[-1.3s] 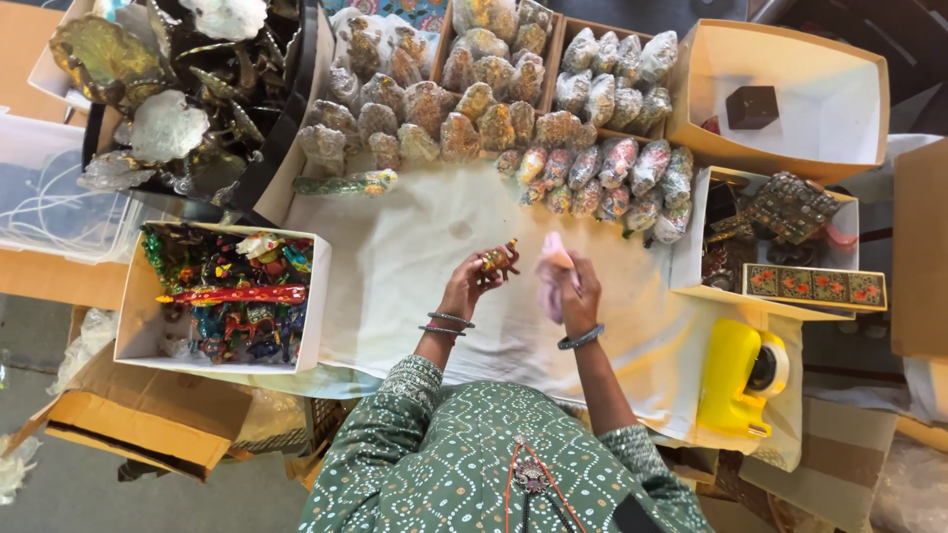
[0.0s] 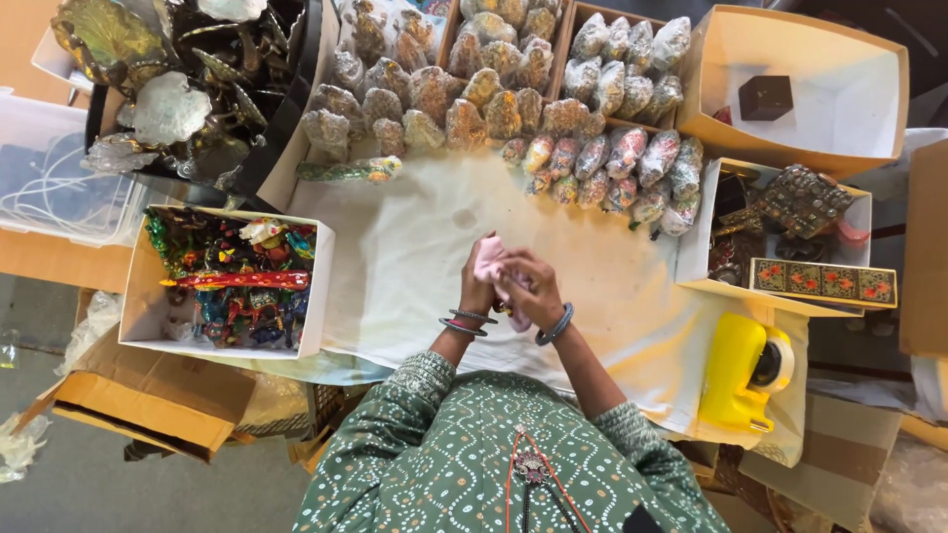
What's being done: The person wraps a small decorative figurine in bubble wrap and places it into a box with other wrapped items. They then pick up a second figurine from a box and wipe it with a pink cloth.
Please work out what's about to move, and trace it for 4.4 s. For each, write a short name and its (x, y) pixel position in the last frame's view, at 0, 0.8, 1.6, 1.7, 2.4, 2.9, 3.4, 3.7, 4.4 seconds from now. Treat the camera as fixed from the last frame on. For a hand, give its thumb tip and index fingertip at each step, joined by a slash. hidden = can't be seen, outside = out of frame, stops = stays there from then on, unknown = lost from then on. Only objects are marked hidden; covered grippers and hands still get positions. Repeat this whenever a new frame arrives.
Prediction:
small red-brown decorated figurine: hidden (505, 287) (531, 287) (537, 284) (530, 275) (524, 268) (523, 285) (527, 278) (514, 271)
pink cloth: (495, 266) (540, 295) (550, 281) (556, 277) (537, 274) (582, 290) (545, 299) (558, 292) (541, 293)
left hand: (496, 252)/(497, 234) (511, 256)/(532, 254) (519, 255)/(541, 269) (524, 261)/(541, 258) (517, 260)/(534, 247) (502, 252)/(529, 252) (508, 257)/(530, 274) (512, 256)/(529, 274) (495, 241)/(513, 259)
right hand: (500, 272)/(497, 264) (543, 294)/(543, 280) (542, 268)/(544, 265) (551, 260)/(550, 265) (536, 292)/(532, 265) (589, 273)/(586, 259) (548, 275)/(547, 270) (565, 274)/(563, 268) (545, 285)/(549, 269)

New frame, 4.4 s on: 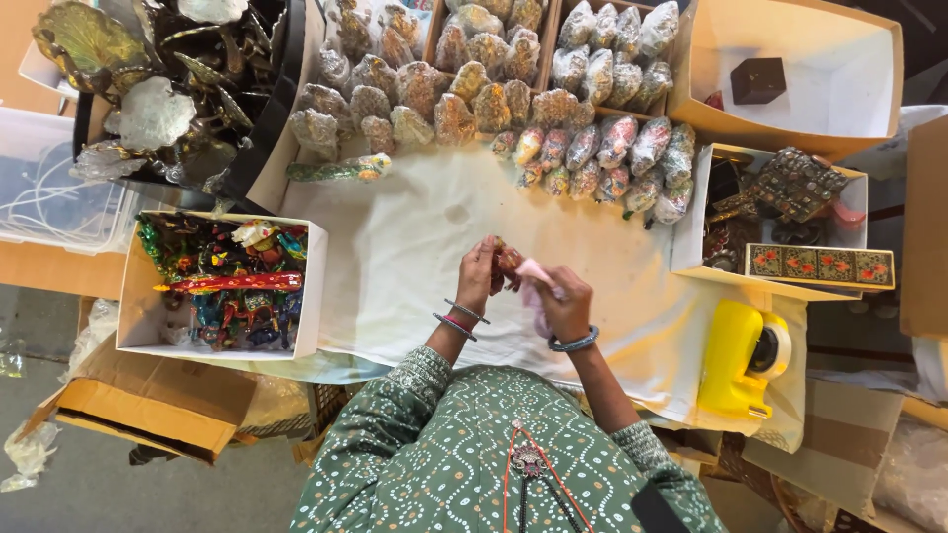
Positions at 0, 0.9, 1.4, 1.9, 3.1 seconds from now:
pink cloth: (535, 287) (529, 277) (555, 284) (535, 274) (532, 280)
left hand: (486, 235)/(506, 253) (501, 248)/(513, 241) (495, 242)/(516, 241) (511, 249)/(525, 240) (491, 234)/(527, 253)
right hand: (538, 279)/(542, 263) (515, 283)/(535, 265) (563, 271)/(557, 271) (519, 272)/(530, 269) (532, 259)/(526, 257)

